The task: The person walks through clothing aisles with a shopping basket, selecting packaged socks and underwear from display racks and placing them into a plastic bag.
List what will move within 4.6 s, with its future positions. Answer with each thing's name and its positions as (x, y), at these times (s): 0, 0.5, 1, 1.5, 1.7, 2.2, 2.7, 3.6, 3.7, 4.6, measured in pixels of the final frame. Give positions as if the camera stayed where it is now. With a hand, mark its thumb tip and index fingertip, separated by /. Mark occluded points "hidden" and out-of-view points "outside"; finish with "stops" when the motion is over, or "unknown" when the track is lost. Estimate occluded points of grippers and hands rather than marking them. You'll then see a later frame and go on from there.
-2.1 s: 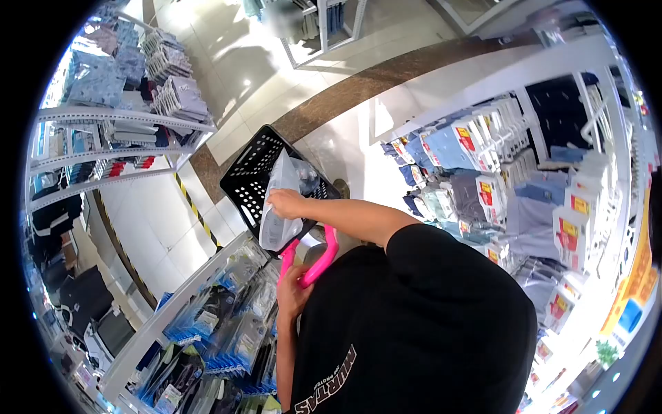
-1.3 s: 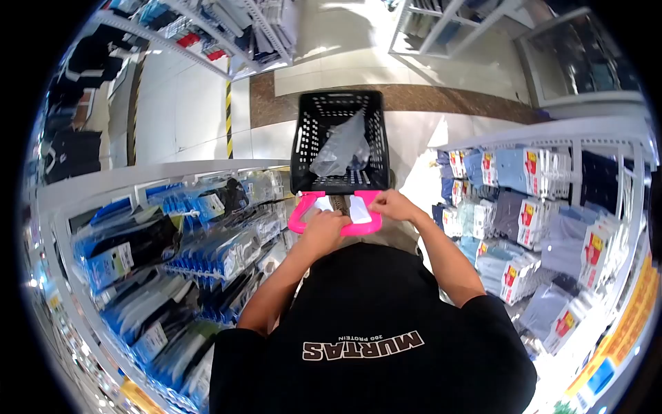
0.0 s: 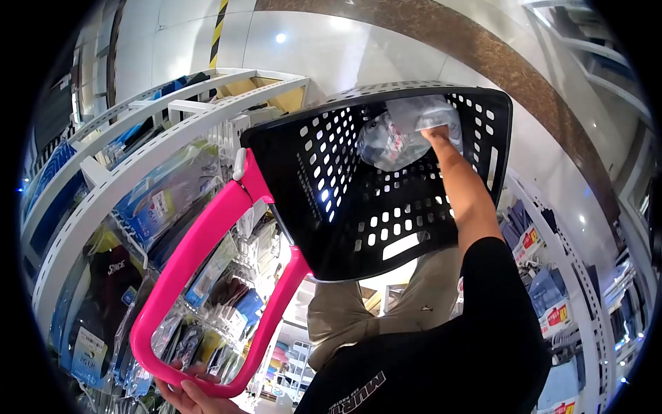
black shopping basket with pink handle: (367, 186) (368, 180) (371, 177) (370, 172) (372, 174) outside hidden hidden hidden hidden
empty clear plastic bag: (424, 112) (407, 130) (442, 118) (451, 116) stops
white plastic bag of underwear: (391, 143) (391, 143) (391, 143) (391, 143) (397, 125) (418, 153) outside hidden hidden hidden
navy underwear pack on hanger: hidden hidden hidden hidden hidden (420, 128) (444, 214) outside outside outside
left hand: (178, 378)/(154, 368) (175, 375)/(156, 374) (183, 374)/(154, 373) (185, 375)/(164, 373) (185, 374)/(168, 365) (198, 403)/(181, 378) outside/(225, 400) outside outside outside
right hand: (417, 118)/(421, 111) (413, 134)/(422, 130) (409, 123)/(414, 118) (366, 145)/(367, 139) (379, 143)/(373, 136) (442, 142)/(447, 126) (469, 254)/(481, 225) outside outside outside

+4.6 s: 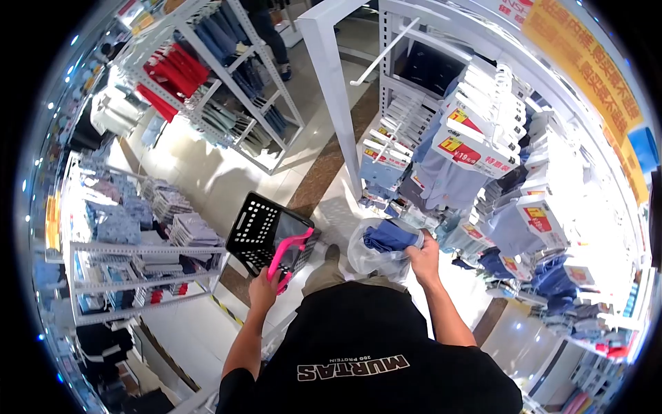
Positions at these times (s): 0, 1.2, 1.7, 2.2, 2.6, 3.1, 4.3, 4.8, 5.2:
black shopping basket with pink handle: (271, 238) (248, 230) stops
white plastic bag of underwear: (378, 252) (265, 227) (265, 209) (262, 205) (277, 230) (256, 216) (248, 213) (266, 226) (261, 220)
navy underwear pack on hanger: (391, 237) (346, 246) (348, 228) (325, 224) (342, 236) (338, 243) (337, 237) (329, 230) (341, 182)
left hand: (278, 272)/(270, 276) (334, 227)/(336, 225) (327, 202)/(331, 209) (319, 212)/(314, 221) (310, 220)/(307, 231) (318, 222)/(312, 232) (320, 225)/(315, 236) (308, 212)/(304, 224) (307, 216)/(303, 227)
right hand: (408, 251)/(406, 236) (359, 262)/(363, 252) (375, 247)/(380, 233) (324, 240)/(320, 228) (324, 248)/(325, 242) (346, 254)/(348, 244) (333, 254)/(333, 247) (345, 240)/(351, 232) (373, 184)/(383, 173)

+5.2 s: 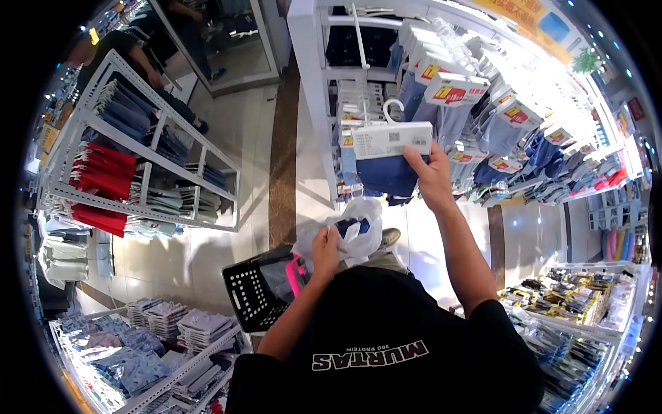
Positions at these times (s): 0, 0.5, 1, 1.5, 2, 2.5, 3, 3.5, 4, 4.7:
white plastic bag of underwear: (350, 232) (350, 236) (349, 238) (353, 233) (347, 239) (332, 243) (340, 229) (358, 228) (353, 228) (355, 241)
navy underwear pack on hanger: (391, 158) (382, 76) (371, 55) (341, 85) stops
left hand: (334, 227)/(336, 239) (328, 232)/(333, 243) (326, 232)/(332, 242) (330, 229)/(333, 241) (336, 212)/(332, 221) (322, 219)/(312, 210) (318, 250)/(312, 248) (320, 213)/(323, 217) (332, 220)/(335, 226) (335, 228)/(338, 234)
right hand: (407, 150)/(404, 139) (377, 89)/(393, 80) (362, 80)/(366, 61) (353, 84)/(362, 66) (339, 226)/(322, 205) (326, 213)/(328, 207) (361, 201)/(358, 203) (403, 209)/(408, 218) (377, 239)/(375, 229) (367, 236)/(359, 224)

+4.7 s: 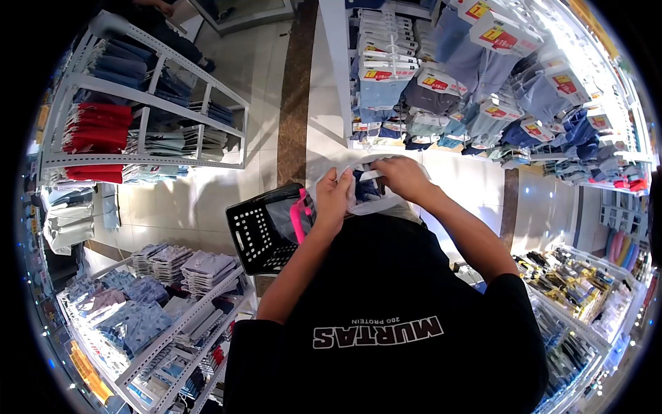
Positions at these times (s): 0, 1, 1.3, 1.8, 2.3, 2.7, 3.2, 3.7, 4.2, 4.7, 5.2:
white plastic bag of underwear: (370, 186) (365, 184) (371, 193) (361, 189) (368, 187) (377, 193) (364, 193) (360, 186) (367, 195) (368, 193) (355, 188)
navy underwear pack on hanger: (369, 182) (408, 65) outside (385, 1) (385, 1) (385, 1) (385, 1) (385, 1) (385, 1) (385, 1) hidden
navy underwear pack on hanger: hidden hidden hidden hidden hidden hidden (365, 183) (432, 82) outside outside (384, 24)
left hand: (348, 169)/(352, 177) (331, 171)/(337, 171) (343, 178)/(348, 178) (335, 176)/(340, 181) (349, 168)/(356, 171) (369, 185)/(375, 191) (330, 170)/(338, 172) (328, 167)/(334, 178) (331, 177)/(339, 179) (337, 176)/(344, 179) (328, 169)/(337, 173)
right hand: (384, 181)/(375, 167) (426, 40)/(432, 21) outside outside (364, 183)/(363, 174) (348, 179)/(353, 170) (377, 184)/(374, 171) (446, 87)/(454, 72) outside (386, 11)/outside (363, 138)/(368, 125)

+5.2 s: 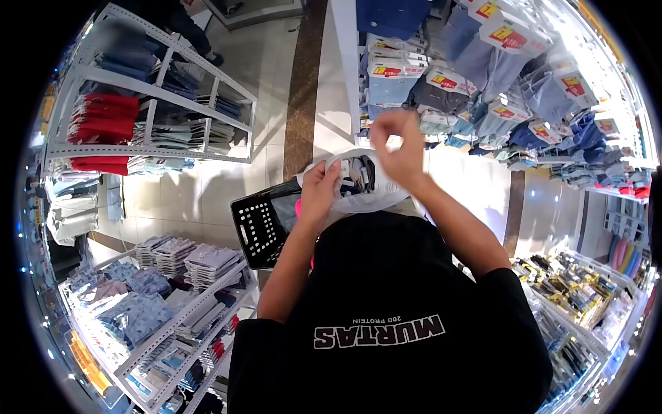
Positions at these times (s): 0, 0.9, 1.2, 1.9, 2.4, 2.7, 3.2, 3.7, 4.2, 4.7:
white plastic bag of underwear: (362, 183) (384, 201) (378, 193) (383, 191) (378, 176) (383, 184) (381, 187) (373, 177) (370, 180) (376, 177)
navy underwear pack on hanger: hidden hidden (378, 184) (373, 188) (443, 110) (419, 14) (390, 6) stops
left hand: (335, 163)/(344, 168) (361, 170)/(361, 188) (359, 174)/(360, 191) (369, 171)/(370, 187) (355, 167)/(356, 176) (353, 171)/(353, 182) (354, 172)/(354, 185) (366, 164)/(367, 177) (418, 192)/(409, 202) (426, 199)/(416, 208)
right hand: (372, 133)/(377, 120) (361, 192)/(363, 189) (390, 194)/(392, 187) (378, 192)/(377, 182) (470, 98)/(461, 88) outside outside (375, 192)/(369, 186) (348, 190)/(344, 183) (359, 190)/(356, 181)

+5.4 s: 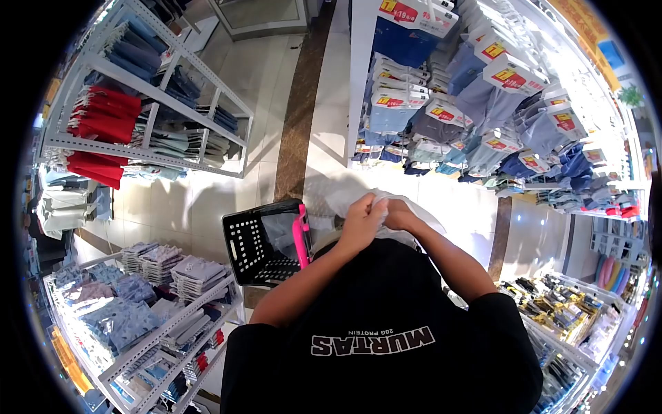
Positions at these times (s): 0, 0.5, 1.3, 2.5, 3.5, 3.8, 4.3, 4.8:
white plastic bag of underwear: (378, 210) (360, 189) (371, 216) (370, 213) (351, 206) (371, 211) (373, 223) (378, 221)
light blue-grey underwear pack on hanger: hidden (429, 153) (410, 32) (418, 47) (418, 47) (418, 47) hidden hidden
beige underwear pack on hanger: hidden hidden hidden hidden (421, 172) (451, 115) (414, 47) (412, 44)
left hand: (385, 201)/(382, 209) (334, 184)/(346, 194) (335, 197)/(345, 215) (405, 212)/(396, 232) (337, 188)/(338, 204) (339, 191)/(341, 208) (347, 201)/(348, 219) (353, 197)/(354, 216)
right hand: (375, 220)/(373, 208) (450, 153)/(448, 144) (429, 23)/(440, 26) (347, 231)/(344, 225) (450, 162)/(444, 154) (484, 98)/(476, 95) (443, 25)/(442, 23) (436, 20)/(442, 29)

